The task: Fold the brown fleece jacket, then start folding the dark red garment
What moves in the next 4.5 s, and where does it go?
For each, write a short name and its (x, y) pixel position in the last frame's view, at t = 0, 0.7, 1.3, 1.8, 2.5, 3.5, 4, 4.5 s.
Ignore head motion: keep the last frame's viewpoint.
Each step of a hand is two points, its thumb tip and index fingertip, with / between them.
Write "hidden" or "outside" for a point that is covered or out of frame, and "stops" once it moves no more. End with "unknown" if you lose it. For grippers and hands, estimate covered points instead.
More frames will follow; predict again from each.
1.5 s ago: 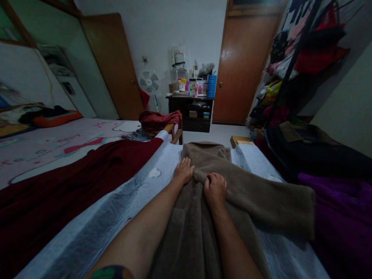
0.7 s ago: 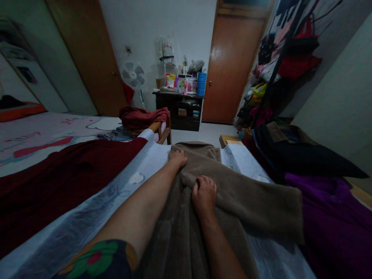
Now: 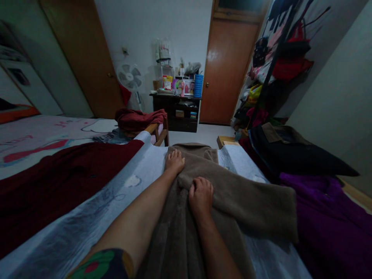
brown fleece jacket: (195, 206) (194, 210) (200, 219) (200, 220) (194, 242) (190, 236) (188, 227) (189, 224)
left hand: (184, 159)/(180, 152) (194, 179)/(189, 171) unknown
right hand: (194, 186)/(192, 182) (199, 186)/(195, 180) (247, 184)/(247, 182) (253, 192)/(249, 187) (195, 227)/(193, 227) (213, 201)/(209, 190) (205, 195)/(202, 189) (205, 195)/(203, 192)

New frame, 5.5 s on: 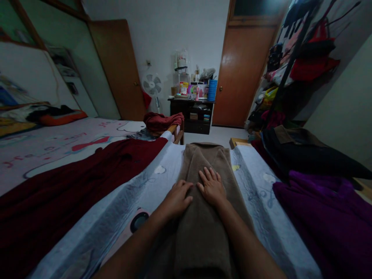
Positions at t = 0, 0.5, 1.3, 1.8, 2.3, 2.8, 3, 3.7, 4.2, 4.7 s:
brown fleece jacket: (205, 201) (206, 196) (206, 193) (204, 193) (205, 193) (205, 192) (205, 193) (204, 197) (206, 200) (206, 201)
left hand: (192, 199)/(195, 187) (197, 154)/(198, 152) (198, 151)/(201, 148) (208, 164)/(205, 157) (208, 159)/(204, 154) (206, 156)/(202, 152) (206, 156)/(202, 151) (206, 169)/(204, 163) (206, 170)/(205, 164) (205, 207)/(210, 195)
right hand: (198, 184)/(200, 172) (198, 184)/(199, 172) (198, 183)/(200, 172) (199, 183)/(201, 172) (200, 182)/(201, 172) (199, 182)/(201, 172) (200, 182)/(203, 172) (206, 181)/(206, 170) (202, 199)/(208, 185) (204, 218)/(206, 199)

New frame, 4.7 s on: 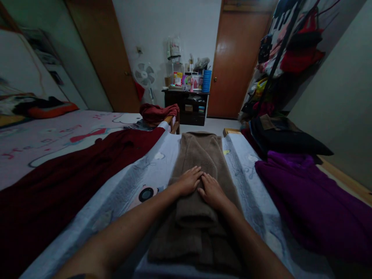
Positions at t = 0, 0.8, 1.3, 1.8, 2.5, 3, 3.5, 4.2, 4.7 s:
brown fleece jacket: (201, 177) (202, 181) (202, 182) (200, 181) (201, 184) stops
left hand: (199, 181)/(204, 173) (200, 202)/(202, 185) (204, 227)/(202, 198) (193, 228)/(201, 207) (194, 226)/(202, 214) (213, 231)/(215, 213) (208, 232)/(212, 209) (163, 250)/(181, 218) (165, 238)/(181, 223)
right hand: (199, 189)/(201, 175) (203, 206)/(202, 191) (214, 217)/(213, 200) (220, 234)/(214, 217) (222, 231)/(210, 208) (221, 226)/(216, 216) (217, 235)/(212, 220) (212, 226)/(203, 207) (219, 207)/(218, 195)

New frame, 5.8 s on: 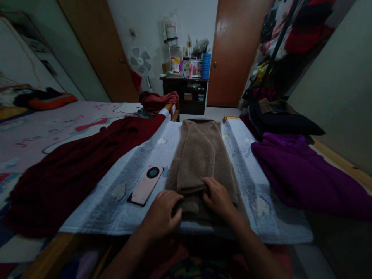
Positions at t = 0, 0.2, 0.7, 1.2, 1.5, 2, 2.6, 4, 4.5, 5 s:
left hand: (179, 210)/(186, 196) (198, 195)/(203, 176) (210, 186)/(210, 183) (201, 164)/(200, 160) (206, 173)/(205, 169) (211, 186)/(211, 177) (206, 144)/(205, 139) (212, 189)/(215, 184) (207, 201)/(216, 189) (201, 196)/(207, 187)
right hand: (208, 193)/(201, 180) (209, 189)/(207, 173) (225, 184)/(226, 175) (212, 190)/(214, 188) (213, 195)/(214, 190) (215, 213)/(216, 205) (217, 218)/(215, 207) (218, 220)/(212, 207) (236, 201)/(228, 195) (218, 201)/(213, 195)

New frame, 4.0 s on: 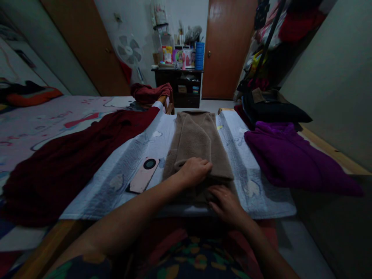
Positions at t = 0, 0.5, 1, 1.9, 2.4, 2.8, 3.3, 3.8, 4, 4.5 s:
left hand: (207, 175)/(209, 170) (203, 186)/(211, 175) (197, 183)/(202, 173) (200, 186)/(205, 176) (196, 187)/(199, 178) (188, 202)/(197, 181) (189, 187)/(195, 178) (197, 205)/(198, 198) (200, 208)/(200, 205) (201, 204)/(202, 203)
right hand: (213, 202)/(207, 191) (229, 184)/(221, 180) (212, 185)/(208, 181) (204, 175)/(199, 167) (204, 178)/(199, 170) (201, 206)/(196, 179) (204, 190)/(196, 179) (204, 187)/(196, 180) (204, 187)/(197, 180) (205, 189)/(197, 184)

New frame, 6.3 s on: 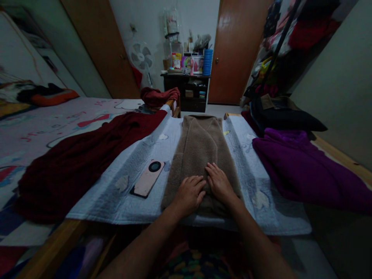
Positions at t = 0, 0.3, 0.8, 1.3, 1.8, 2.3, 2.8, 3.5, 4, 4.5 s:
left hand: (205, 192)/(207, 183) (199, 172)/(201, 166) (201, 173)/(199, 161) (203, 158)/(199, 148) (206, 169)/(204, 156) (211, 176)/(203, 157) unknown
right hand: (209, 177)/(204, 168) (210, 177)/(205, 168) (210, 177)/(205, 168) (210, 177)/(205, 169) (211, 179)/(207, 181) (209, 152)/(205, 145) (197, 147)/(200, 139) (198, 144)/(200, 136) (204, 150)/(204, 143) (206, 162)/(207, 153)

